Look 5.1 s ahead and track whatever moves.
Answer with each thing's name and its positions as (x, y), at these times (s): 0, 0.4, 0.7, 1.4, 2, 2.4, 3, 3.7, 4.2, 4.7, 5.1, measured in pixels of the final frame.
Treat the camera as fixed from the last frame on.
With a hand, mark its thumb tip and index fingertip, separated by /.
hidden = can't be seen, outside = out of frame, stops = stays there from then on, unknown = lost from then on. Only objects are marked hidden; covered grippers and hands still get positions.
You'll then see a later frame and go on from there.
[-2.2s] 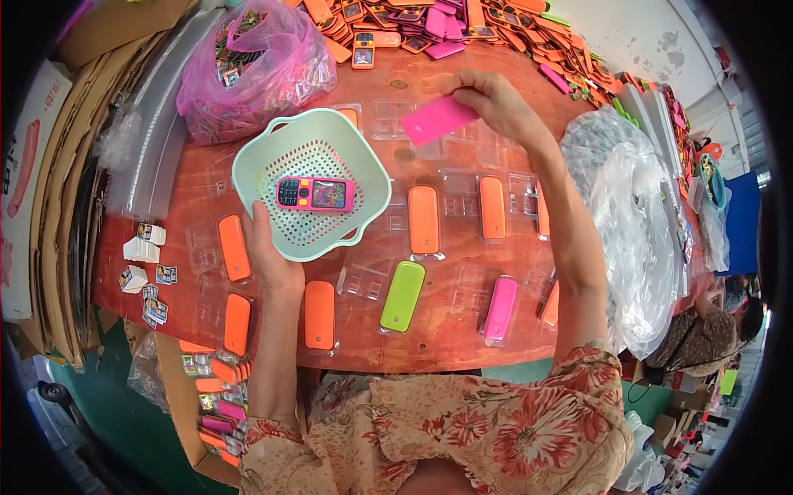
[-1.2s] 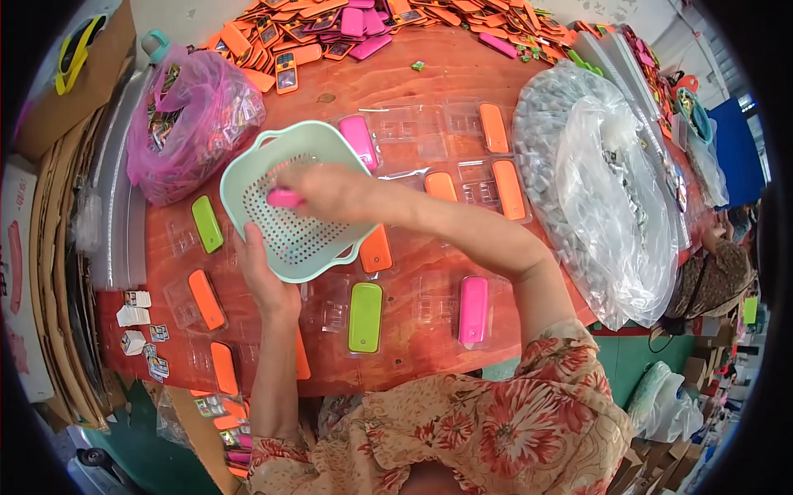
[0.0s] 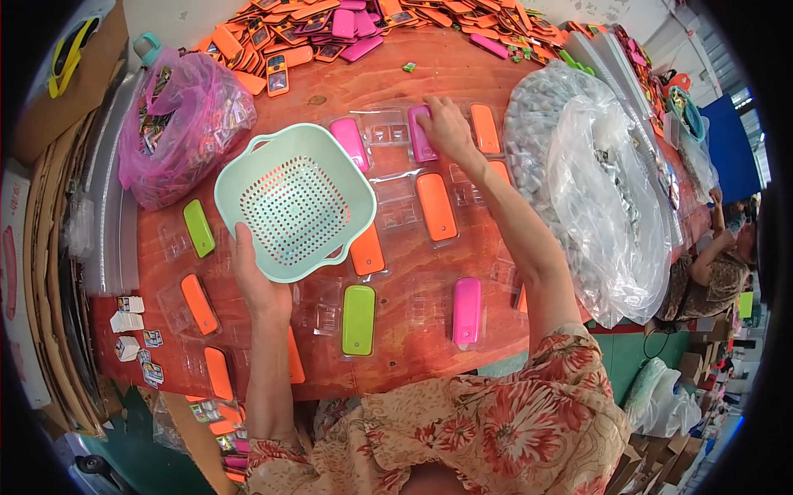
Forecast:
mint green plastic basket: (296, 202) (327, 196) (548, 148) (618, 237) stops
bunch of small printed cards: (150, 369) (150, 369) (150, 369) (150, 369) (150, 369) (150, 369) (157, 362) (169, 362) (176, 367) (190, 370) (194, 377)
left hand: (238, 227)/(250, 206) (261, 219)/(287, 194) (480, 220)/(464, 190) (320, 349)/(285, 329) (256, 374)/(224, 366) (280, 365)/(240, 359) (150, 371)/(162, 368) (164, 348)/(170, 347) (170, 356)/(170, 352) (179, 363)/(179, 358) (185, 378)/(185, 366)
right hand: (423, 117)/(430, 100) (397, 255)/(383, 208) (584, 218)/(574, 204) (347, 314)/(326, 284) (262, 342)/(242, 335) (251, 347)/(238, 338) (173, 357)/(172, 345) (169, 356)/(162, 354) (170, 351)/(163, 344) (170, 356)/(172, 353) (172, 366)/(160, 349)

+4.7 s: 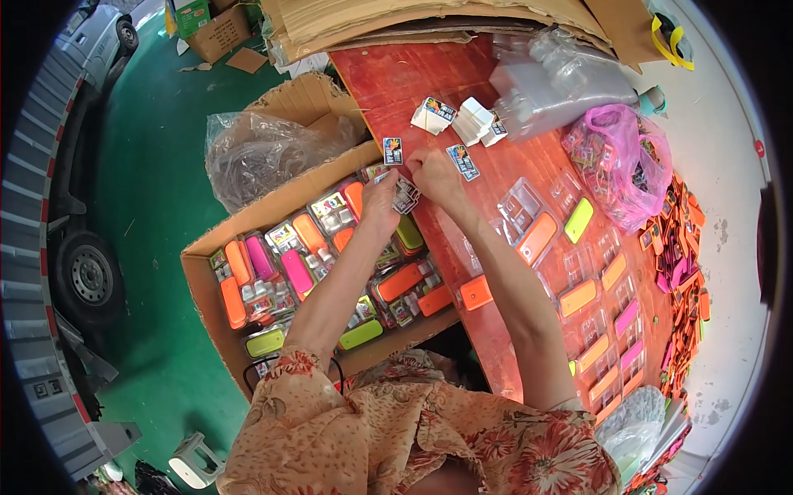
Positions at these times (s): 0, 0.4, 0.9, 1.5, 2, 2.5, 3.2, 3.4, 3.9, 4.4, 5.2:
bunch of small printed cards: (401, 193) (391, 198) (398, 200) (416, 201) (466, 228) (481, 228) (466, 230) (464, 234) (485, 247) (468, 241) (466, 240)
small white-backed printed card: hidden hidden hidden hidden hidden hidden (536, 191) (541, 191) (495, 220) (516, 192) (524, 199)
left hand: (392, 170)/(396, 169) (374, 179)/(386, 176) (395, 184)/(392, 178) (405, 176)/(410, 174) (461, 216)/(467, 209) (478, 213)/(479, 202) (464, 212)/(462, 204) (467, 214)/(466, 205) (493, 231)/(494, 228) (470, 222)/(474, 220) (466, 223)/(473, 217)
right hand: (411, 164)/(411, 163) (394, 165)/(412, 147) (420, 151)/(425, 148) (430, 184)/(433, 185) (580, 186)/(581, 183) (561, 187)/(561, 183) (546, 199)/(546, 196) (550, 196)/(545, 198) (509, 224)/(507, 227) (524, 210)/(524, 208) (493, 251)/(493, 248)

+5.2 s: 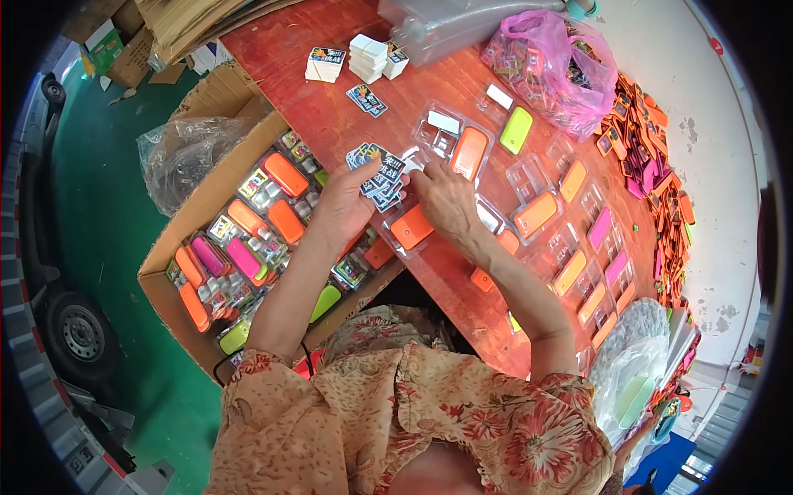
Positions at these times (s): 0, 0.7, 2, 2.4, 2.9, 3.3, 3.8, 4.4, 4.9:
bunch of small printed cards: (378, 178) (420, 195) (508, 202) (510, 190) (536, 206) (544, 209) (551, 219) (585, 253) (578, 244)
small white-backed printed card: (411, 162) hidden (427, 169) stops
small white-backed printed card: hidden (439, 170) (537, 174) stops
small white-backed printed card: hidden hidden (572, 149) (548, 139) (560, 143) stops
small white-backed printed card: hidden hidden hidden hidden (566, 184) (590, 193) (596, 192) stops
small white-backed printed card: hidden hidden hidden hidden hidden hidden (570, 201) (608, 238) (607, 225)
left hand: (381, 161)/(389, 153) (434, 178)/(437, 171) (517, 179)/(520, 185) (523, 180)/(525, 178) (553, 198)/(550, 196) (559, 203)/(555, 202) (569, 212)/(563, 211) (603, 243)/(597, 246) (590, 242)/(589, 240)
right hand: (425, 185)/(424, 181) (449, 186)/(447, 177) (574, 155)/(575, 154) (555, 152)/(555, 146) (569, 193)/(570, 189) (593, 206)/(593, 201) (571, 213)/(572, 203) (603, 247)/(600, 241) (605, 233)/(605, 233)

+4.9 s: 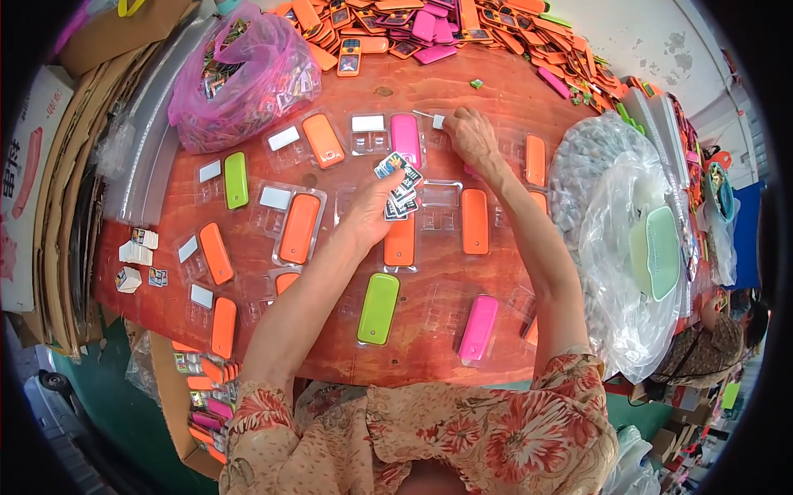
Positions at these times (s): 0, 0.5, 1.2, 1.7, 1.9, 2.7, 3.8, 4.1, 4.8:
bunch of small printed cards: (399, 187) (430, 190) (436, 197) (443, 195) (458, 205) (460, 231) (450, 278) (437, 279) (401, 282)
small white-backed printed card: hidden (442, 152) (496, 131) (505, 131) stops
small white-backed printed card: hidden hidden hidden hidden (462, 170) hidden (506, 192) stops
small white-backed printed card: hidden hidden hidden hidden hidden hidden (518, 279) (513, 286) (529, 292)
left hand: (407, 172)/(410, 168) (435, 164)/(438, 169) (447, 177)/(442, 181) (458, 172)/(454, 181) (467, 172)/(466, 182) (477, 218)/(474, 217) (466, 269)/(462, 263) unknown
right hand: (451, 127)/(453, 125) (453, 156)/(448, 151) (504, 138)/(503, 133) (491, 148)/(492, 140) (474, 185)/(469, 178) (492, 212)/(488, 200) (520, 291)/(522, 282) (517, 298)/(519, 291) (486, 278)/(480, 268)

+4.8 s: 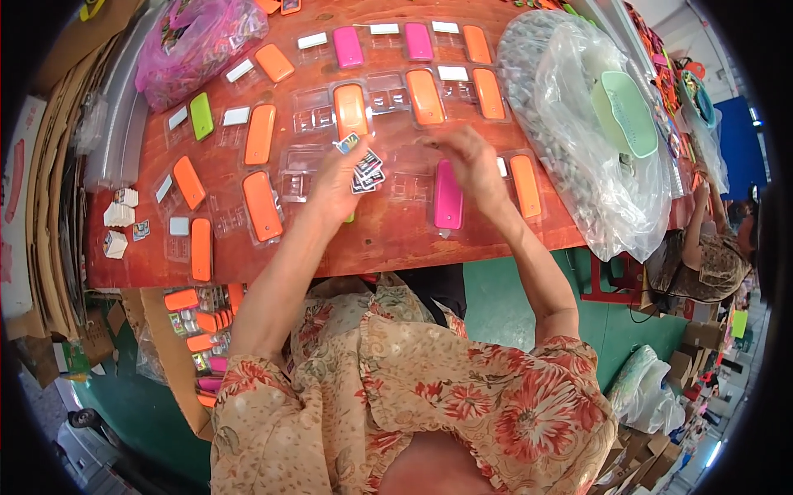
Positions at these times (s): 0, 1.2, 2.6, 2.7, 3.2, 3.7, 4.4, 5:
bunch of small printed cards: (362, 167) (332, 174) (288, 177) (281, 182) (269, 194) (234, 225) (203, 254) (172, 265)
small white-backed printed card: (429, 142) (407, 173) stops
small white-backed printed card: hidden hidden (297, 142) (310, 140) (304, 160) (303, 162) stops
small white-backed printed card: hidden hidden hidden hidden hidden (255, 170) (228, 195) (232, 195)
left hand: (373, 142)/(375, 143) (347, 152)/(358, 151) (307, 148)/(314, 145) (297, 152)/(305, 151) (286, 168)/(295, 164) (248, 199)/(254, 191) (222, 231)/(219, 218) (189, 243)/(186, 230)
right hand: (447, 151)/(438, 141) (409, 89)/(402, 84) (313, 146)/(310, 145) (323, 143)/(320, 138) (328, 166)/(322, 160) (273, 167)/(266, 162) (249, 197)/(239, 193) (205, 247)/(194, 235)

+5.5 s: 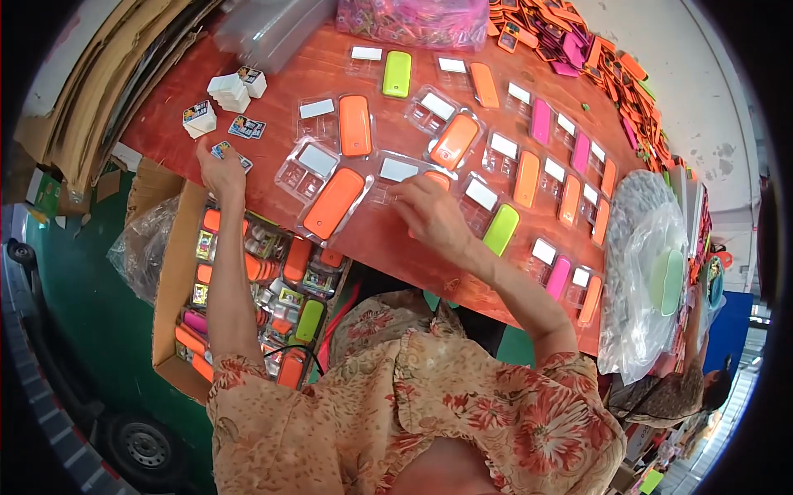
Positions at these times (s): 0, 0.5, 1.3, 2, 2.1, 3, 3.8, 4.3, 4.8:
left hand: (230, 147)/(207, 140) (238, 142)/(213, 136) (346, 195)/(333, 159) (428, 23)/(432, 18) outside outside outside outside outside
right hand: (397, 209)/(393, 195) (443, 162)/(446, 144) (466, 114)/(466, 99) (480, 160)/(478, 132) (501, 187)/(501, 163) (545, 250)/(548, 233) (552, 264)/(554, 246) (553, 266)/(556, 247) (547, 270)/(549, 248)

